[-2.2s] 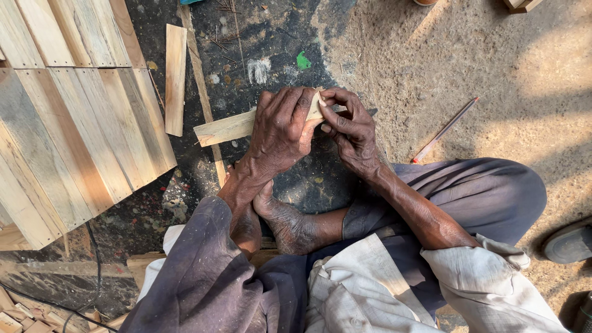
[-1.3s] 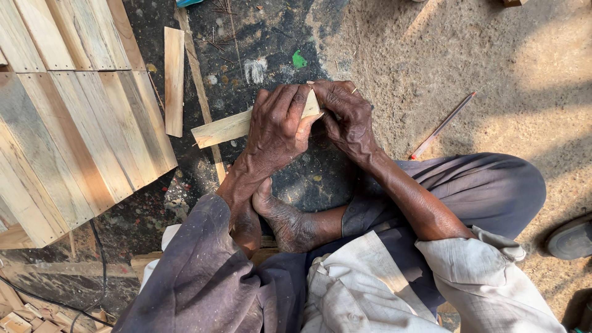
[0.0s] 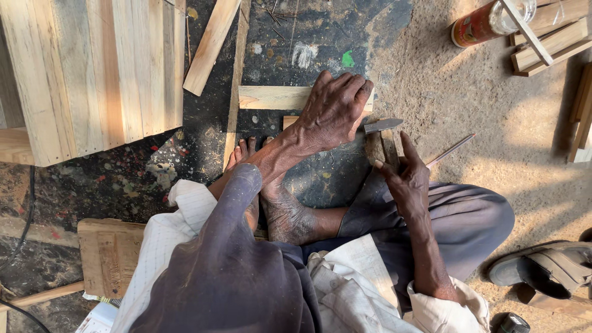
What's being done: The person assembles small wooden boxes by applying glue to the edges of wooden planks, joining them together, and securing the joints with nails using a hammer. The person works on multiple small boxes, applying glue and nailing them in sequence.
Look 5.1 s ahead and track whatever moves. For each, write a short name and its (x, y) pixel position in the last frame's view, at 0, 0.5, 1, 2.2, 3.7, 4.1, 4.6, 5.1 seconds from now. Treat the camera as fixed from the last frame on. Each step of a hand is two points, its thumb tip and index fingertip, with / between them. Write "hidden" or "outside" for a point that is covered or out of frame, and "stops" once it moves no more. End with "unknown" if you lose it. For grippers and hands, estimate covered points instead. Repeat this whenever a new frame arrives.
long pale wooden plank: (305, 98) (308, 96) (309, 97) (300, 98) (290, 100) stops
hammer with wooden handle: (389, 151) (420, 148) (411, 139) (404, 140) (410, 160) (400, 142) (397, 142) (395, 142)
left hand: (353, 114)/(364, 88) (352, 116)/(365, 89) (359, 111)/(369, 87) (356, 110)/(360, 85) (339, 107)/(349, 84) (338, 111)/(352, 83) stops
right hand: (378, 162)/(405, 131) (406, 148)/(423, 130) (412, 152)/(426, 131) (401, 147)/(406, 134) (399, 154)/(404, 134) (392, 150)/(391, 131) (393, 154)/(392, 131) (385, 153)/(388, 127)

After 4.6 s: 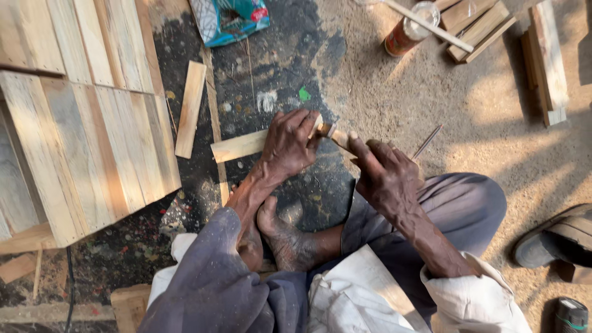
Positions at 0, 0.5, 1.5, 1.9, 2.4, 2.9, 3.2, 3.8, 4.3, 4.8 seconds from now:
long pale wooden plank: (266, 141) (265, 143) (259, 144) (264, 141) (272, 139) (281, 137) (283, 136) (285, 135) (286, 126) (230, 127)
hammer with wooden handle: (364, 152) (369, 151) (356, 145) (356, 152) (349, 151) (346, 151) (331, 139) stops
left hand: (313, 137)/(316, 114) (312, 140)/(313, 114) (307, 144)/(302, 119) (316, 139)/(311, 117) (316, 138)/(320, 114) (325, 138)/(327, 111) (332, 138)/(328, 112) (333, 136)/(333, 112) (317, 142)/(303, 116) (229, 113)/(234, 105)
right hand: (369, 163)/(358, 144) (362, 164)/(353, 141) (335, 162)/(346, 137) (342, 168)/(351, 143) (349, 167)/(360, 141) (357, 160)/(376, 127) (339, 158)/(342, 119) (345, 142)/(340, 121) (340, 134)/(340, 120) (303, 166)/(296, 139)

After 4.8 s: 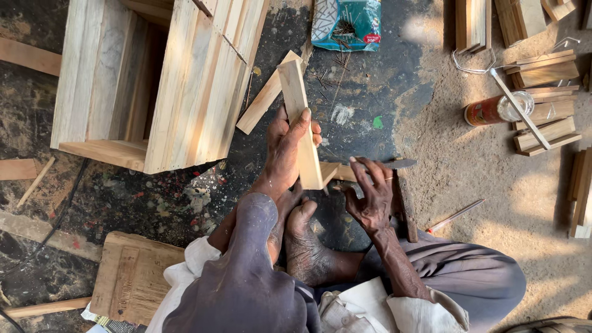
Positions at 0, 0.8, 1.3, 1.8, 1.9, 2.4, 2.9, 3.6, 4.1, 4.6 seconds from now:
long pale wooden plank: (301, 125) (317, 149) (320, 148) (319, 150) (320, 150) (318, 149) (318, 148) (323, 145) (315, 147) (320, 145)
short brown wooden block: (346, 173) (366, 171) (381, 166) (377, 165) (377, 165) (381, 160) (377, 159) (375, 156) (376, 155) (384, 154)
left hand: (310, 113)/(310, 107) (338, 163)/(337, 131) (338, 167)/(343, 125) (333, 168)/(353, 128) (334, 167)/(353, 128) (332, 168)/(352, 127) (328, 169)/(352, 130) (368, 170)/(377, 140) (358, 164)/(371, 140) (370, 168)/(380, 144)
right hand: (340, 186)/(347, 160) (366, 186)/(367, 161) (372, 176)/(377, 152) (367, 156)/(381, 140) (367, 157)/(381, 137) (360, 167)/(377, 140) (364, 165)/(389, 134) (368, 161)/(390, 132) (372, 166)/(393, 134) (454, 148)/(497, 141)

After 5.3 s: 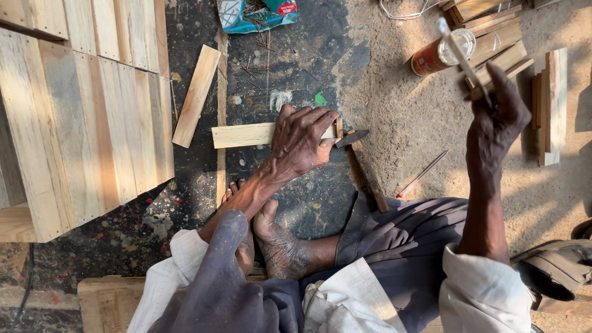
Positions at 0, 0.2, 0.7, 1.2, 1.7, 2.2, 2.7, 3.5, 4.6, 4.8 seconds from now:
long pale wooden plank: (274, 133) (274, 133) (274, 133) (274, 132) (272, 132) (272, 134) (272, 133) (269, 134) (263, 137) (260, 142)
short brown wooden block: (339, 129) (339, 128) (339, 129) (339, 129) (338, 130) (338, 131) (337, 130) (334, 131) (327, 134) (325, 135)
thin wooden glue stick: (464, 61) (392, 130) (375, 140) (374, 144) (371, 147) (372, 147) (374, 150) (479, 42) (494, 78) (494, 78)
left hand: (330, 142)/(333, 114) (329, 142)/(333, 113) (330, 142)/(333, 117) (331, 140)/(334, 116) (329, 140)/(333, 116) (329, 141)/(333, 117) (329, 139)/(333, 118) (325, 143)/(330, 116) (320, 148)/(325, 119) (314, 150)/(314, 120)
right hand: (481, 92)/(485, 73) (413, 148)/(412, 138) (394, 155)/(397, 141) (397, 156)/(398, 145) (395, 159)/(396, 148) (396, 158)/(396, 147) (398, 161)/(398, 149) (482, 90)/(485, 73) (325, 144)/(323, 117) (325, 142)/(320, 122)

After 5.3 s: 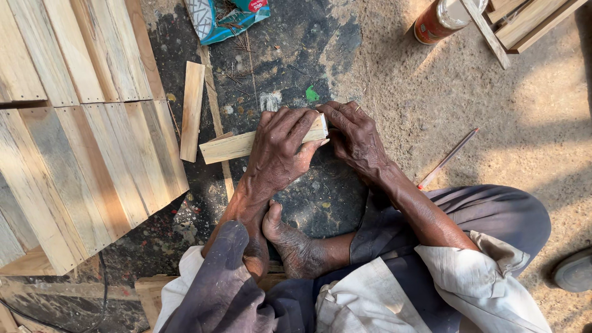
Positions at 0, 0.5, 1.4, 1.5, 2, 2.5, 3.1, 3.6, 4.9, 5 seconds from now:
long pale wooden plank: (264, 141) (263, 142) (261, 143) (261, 143) (261, 143) (260, 143) (258, 142) (258, 144) (281, 123) (282, 121)
short brown wooden block: (323, 125) (320, 127) (315, 127) (314, 127) (313, 127) (312, 127) (311, 127) (311, 127) hidden hidden
left hand: (317, 143)/(314, 114) (314, 146)/(313, 115) (313, 145)/(312, 115) (312, 146)/(310, 115) (311, 143)/(309, 114) (309, 145)/(309, 115) (305, 148)/(305, 116) (306, 147)/(306, 116) (339, 125)/(334, 96) (339, 123)/(335, 95)
right hand: (334, 131)/(319, 107) (329, 132)/(316, 109) (323, 133)/(312, 110) (323, 132)/(313, 110) (320, 132)/(312, 111) (321, 134)/(313, 112) (320, 135)/(310, 113) (320, 134)/(312, 113) (384, 153)/(407, 120) (390, 149)/(417, 116)

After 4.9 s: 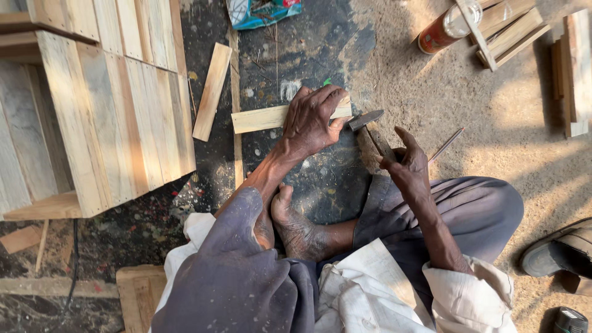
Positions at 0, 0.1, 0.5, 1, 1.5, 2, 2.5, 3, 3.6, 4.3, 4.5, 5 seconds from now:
long pale wooden plank: (291, 116) (292, 114) (291, 111) (291, 111) (292, 110) (292, 110) (292, 110) (292, 110) (291, 110) (287, 104) (287, 104) (303, 96)
hammer with wooden handle: (383, 148) (389, 141) (396, 136) (385, 127) (380, 126) (386, 128) (388, 126) (386, 126) (381, 123) (396, 125) (396, 120) (406, 116)
short brown wooden block: hidden hidden hidden hidden hidden hidden hidden hidden hidden (336, 106) (336, 106) (357, 100)
left hand: (344, 122)/(344, 95) (344, 120)/(344, 94) (339, 115)/(341, 90) (336, 116)/(341, 91) (337, 112)/(342, 91) (340, 114)/(341, 91) (340, 115)/(342, 88) (340, 112)/(340, 88) (337, 115)/(341, 81) (325, 110)/(309, 74) (241, 103)/(223, 84) (236, 99)/(252, 98)
right hand: (379, 153)/(399, 126) (385, 148)/(409, 121) (393, 143)/(404, 121) (385, 146)/(388, 123) (386, 143)/(392, 124) (390, 144)/(392, 125) (387, 145)/(388, 124) (385, 143)/(385, 122) (384, 140)/(383, 114) (389, 139)/(403, 113) (383, 131)/(397, 108) (371, 73)/(352, 86)

